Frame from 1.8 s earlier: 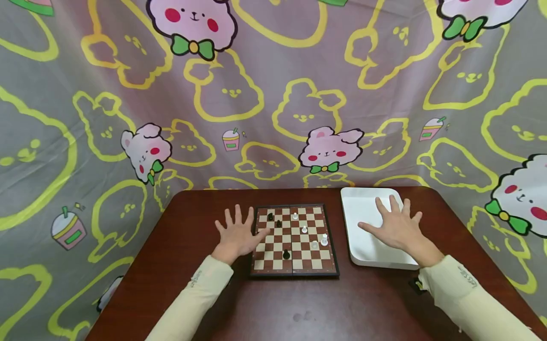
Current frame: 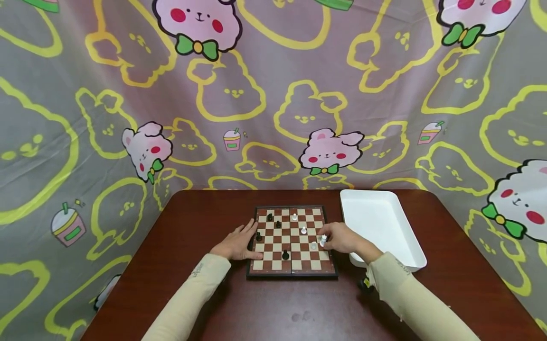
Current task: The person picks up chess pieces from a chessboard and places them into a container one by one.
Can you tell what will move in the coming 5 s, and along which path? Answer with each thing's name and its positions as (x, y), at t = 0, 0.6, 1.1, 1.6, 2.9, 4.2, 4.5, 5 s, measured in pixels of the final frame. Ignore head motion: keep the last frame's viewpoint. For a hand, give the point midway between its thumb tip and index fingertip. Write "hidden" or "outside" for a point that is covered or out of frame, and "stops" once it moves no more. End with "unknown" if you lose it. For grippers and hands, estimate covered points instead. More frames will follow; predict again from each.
tall white chess piece: (323, 241) (322, 241) (326, 235) (341, 219) (350, 214) stops
right hand: (320, 242) (321, 245) (323, 239) (338, 221) (365, 210) (316, 244) (312, 248) (311, 249)

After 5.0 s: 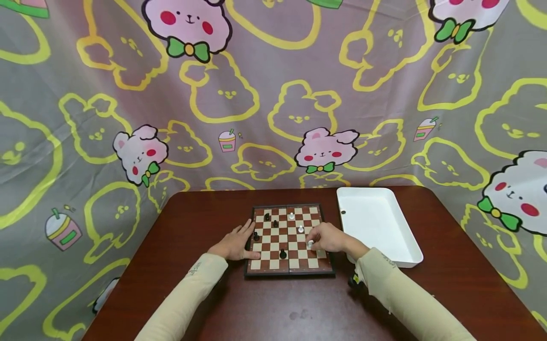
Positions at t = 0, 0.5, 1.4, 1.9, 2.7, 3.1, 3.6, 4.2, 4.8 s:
white chess piece: (310, 243) (312, 243) (338, 219) (354, 214) (355, 235) stops
right hand: (308, 248) (309, 244) (336, 221) (351, 214) (357, 213) (339, 215) (312, 223) (297, 230) (301, 232)

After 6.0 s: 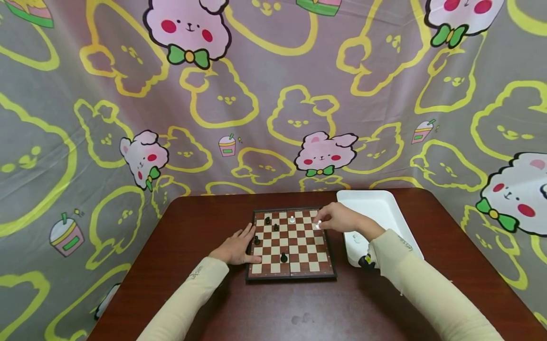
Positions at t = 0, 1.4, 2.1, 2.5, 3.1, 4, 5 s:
white chess piece: (318, 224) (360, 226) (360, 241) stops
right hand: (316, 226) (359, 227) (370, 229) (367, 227) (341, 221) (303, 221) (288, 221)

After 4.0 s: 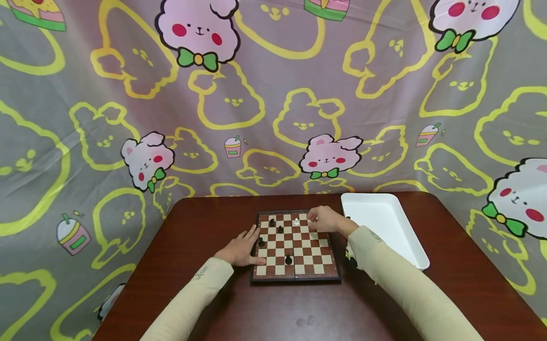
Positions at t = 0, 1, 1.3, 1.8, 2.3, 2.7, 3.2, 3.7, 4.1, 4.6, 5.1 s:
small white chess piece: (296, 222) (295, 222) (298, 223) (310, 224) (326, 220) (346, 218) (369, 219) (381, 224) (384, 229) (380, 238) (380, 238)
right hand: (308, 223) (293, 223) (296, 225) (308, 225) (325, 221) (345, 220) (368, 220) (380, 226) (383, 230) (383, 227) (359, 229)

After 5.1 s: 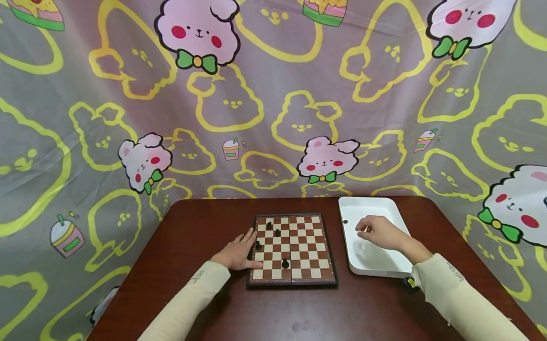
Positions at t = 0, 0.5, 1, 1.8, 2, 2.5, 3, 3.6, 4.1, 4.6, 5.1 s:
tall black chess piece: (285, 263) (285, 263) (285, 263) (285, 264) (285, 263) (287, 259) (300, 245) (332, 231) (352, 229) (365, 231) (372, 232)
right hand: (357, 233) (329, 243) (309, 253) (284, 265) (283, 266) (284, 262) (297, 249) (331, 233) (351, 233) (365, 233) (372, 234)

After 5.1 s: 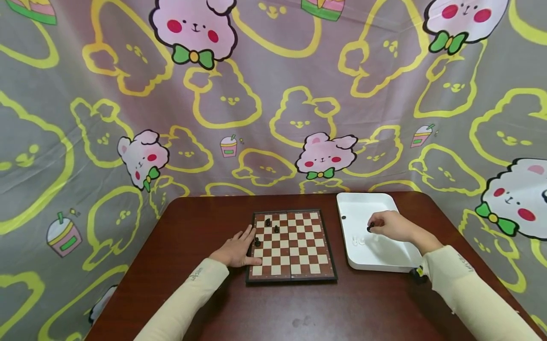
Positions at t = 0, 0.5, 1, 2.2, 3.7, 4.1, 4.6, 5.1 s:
tall black chess piece: (370, 227) (377, 230) (364, 238) stops
small black chess piece: (276, 229) (276, 229) (276, 229) (276, 229) (276, 229) (276, 229) (275, 229) (287, 235)
right hand: (369, 230) (377, 231) (376, 230) (361, 227) (292, 230) (277, 228) (275, 232) (286, 236)

